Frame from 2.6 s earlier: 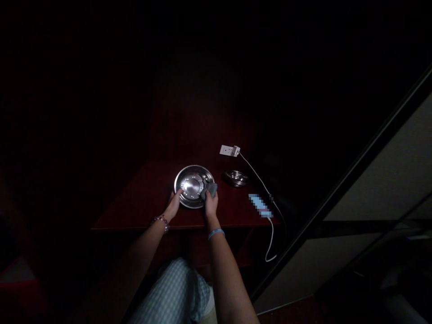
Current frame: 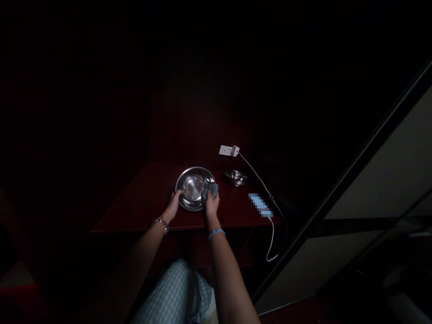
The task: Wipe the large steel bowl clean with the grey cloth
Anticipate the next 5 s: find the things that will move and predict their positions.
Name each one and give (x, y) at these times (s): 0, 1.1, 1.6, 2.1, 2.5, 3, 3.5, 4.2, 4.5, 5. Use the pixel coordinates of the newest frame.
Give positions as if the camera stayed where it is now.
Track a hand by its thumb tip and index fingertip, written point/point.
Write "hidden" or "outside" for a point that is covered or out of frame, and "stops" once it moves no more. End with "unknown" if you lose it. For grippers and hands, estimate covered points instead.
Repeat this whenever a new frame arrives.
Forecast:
left hand: (183, 188)/(182, 191) (182, 182)/(187, 184) stops

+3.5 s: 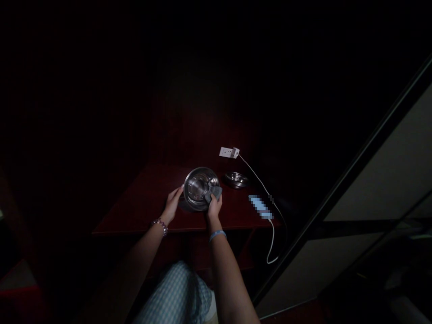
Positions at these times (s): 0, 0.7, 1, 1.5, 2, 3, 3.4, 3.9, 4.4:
left hand: (183, 186)/(186, 186) (184, 185)/(188, 187) (184, 186)/(187, 186) (183, 185)/(187, 186) (184, 186)/(187, 186) (189, 192)/(187, 191) stops

